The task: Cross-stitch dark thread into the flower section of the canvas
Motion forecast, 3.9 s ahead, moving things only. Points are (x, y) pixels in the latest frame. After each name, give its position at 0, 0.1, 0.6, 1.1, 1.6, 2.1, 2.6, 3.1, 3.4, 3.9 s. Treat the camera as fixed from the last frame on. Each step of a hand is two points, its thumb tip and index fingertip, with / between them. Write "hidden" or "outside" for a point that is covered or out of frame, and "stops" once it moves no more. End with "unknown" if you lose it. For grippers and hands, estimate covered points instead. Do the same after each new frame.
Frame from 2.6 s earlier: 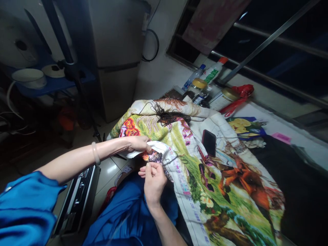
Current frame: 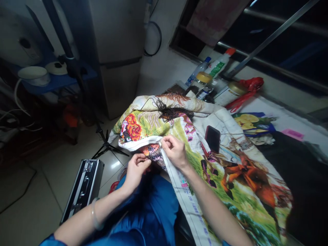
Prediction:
needle with dark thread: (161, 141) (158, 142) (163, 139) (170, 138) (158, 141) (167, 140) (162, 139) (176, 137) (181, 136) (188, 135)
left hand: (152, 159)/(146, 158) (151, 157)/(146, 160) (139, 160)/(138, 158) (145, 154)/(148, 154) (141, 176)/(144, 180) (151, 157)/(155, 153) (145, 168)/(144, 173) (143, 166)/(142, 160) (145, 161)/(144, 155) (144, 159)/(143, 153)
right hand: (161, 140)/(162, 146) (161, 141)/(161, 147) (165, 138)/(164, 144) (171, 135)/(171, 140) (161, 140)/(160, 146) (171, 136)/(169, 142) (164, 138)/(162, 144) (178, 134)/(177, 140) (182, 134)/(181, 137) (189, 133)/(188, 137)

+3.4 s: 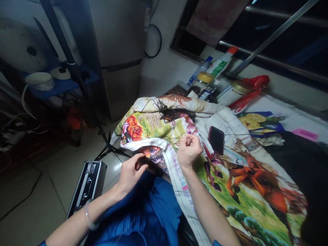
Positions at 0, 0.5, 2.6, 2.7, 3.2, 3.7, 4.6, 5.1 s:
needle with dark thread: (182, 137) (190, 137) (174, 162) (163, 158) (155, 158) (153, 157) (154, 153) (152, 152)
right hand: (183, 135)/(183, 138) (191, 134)/(190, 138) (180, 149)/(185, 139) (166, 156)/(166, 155) (153, 159)/(152, 164) (153, 157)/(152, 163) (156, 154)/(156, 157) (151, 153)/(152, 156)

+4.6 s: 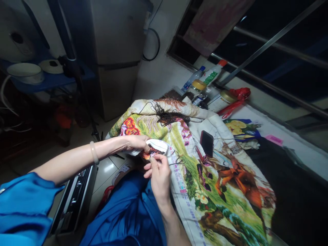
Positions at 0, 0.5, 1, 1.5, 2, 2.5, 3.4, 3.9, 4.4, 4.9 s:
needle with dark thread: (152, 156) (149, 155) (153, 151) (160, 143) (268, 118) (261, 129) (178, 154) stops
small red thread snips: (198, 151) (198, 151) (198, 151) (198, 151) (198, 151) (198, 151) (201, 149) (180, 158) (151, 169) (182, 165)
left hand: (148, 153)/(152, 149) (148, 151)/(151, 143) (148, 155)/(148, 153) (149, 159)/(149, 161) (145, 159)/(146, 162) (144, 160)/(145, 164) (139, 162)/(137, 167) (138, 164)/(136, 170) (140, 165)/(139, 171) (125, 163)/(125, 169)
right hand: (155, 157)/(154, 159) (149, 155)/(150, 158) (153, 150)/(155, 154) (166, 132)/(170, 138) (296, 102)/(299, 116) (258, 114)/(263, 125) (203, 153)/(202, 154) unknown

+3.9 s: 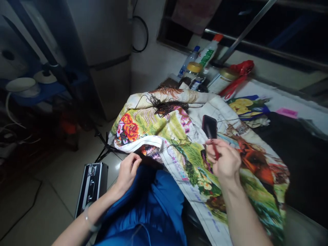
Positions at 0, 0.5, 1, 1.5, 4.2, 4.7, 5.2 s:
colorful cross-stitch canvas: (192, 146) (192, 146) (192, 146) (193, 145) (191, 156) stops
needle with dark thread: (179, 144) (179, 144) (179, 144) (173, 136) hidden hidden hidden
small red thread snips: (181, 147) (152, 162) (184, 153) (216, 145) stops
left hand: (140, 158)/(139, 164) (142, 159)/(142, 164) (127, 158)/(128, 164) (128, 152)/(128, 146) (145, 162)/(142, 154) (147, 162)/(143, 152) (147, 160)/(143, 150)

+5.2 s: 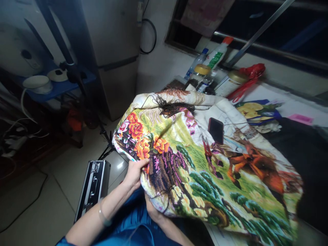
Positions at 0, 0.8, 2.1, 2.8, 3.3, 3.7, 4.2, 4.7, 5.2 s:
needle with dark thread: hidden (167, 152) (194, 164) (151, 163) (151, 162) (150, 162) (146, 156) (172, 151) (175, 140)
right hand: (137, 192)/(137, 185) (166, 157)/(162, 152) (185, 152)/(182, 155) (154, 163)/(148, 164) (153, 162)/(149, 164) (154, 162)/(148, 163) (155, 156)/(153, 160) (168, 158)/(165, 159) (176, 139)/(173, 146)

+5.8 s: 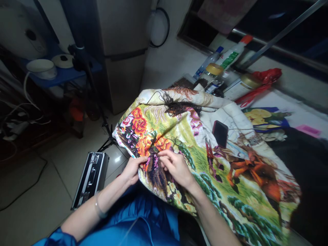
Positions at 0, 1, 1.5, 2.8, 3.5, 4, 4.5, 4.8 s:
right hand: (162, 155)/(156, 152) (154, 157)/(149, 158) (153, 157)/(150, 159) (151, 154)/(150, 159) (157, 154)/(150, 158) stops

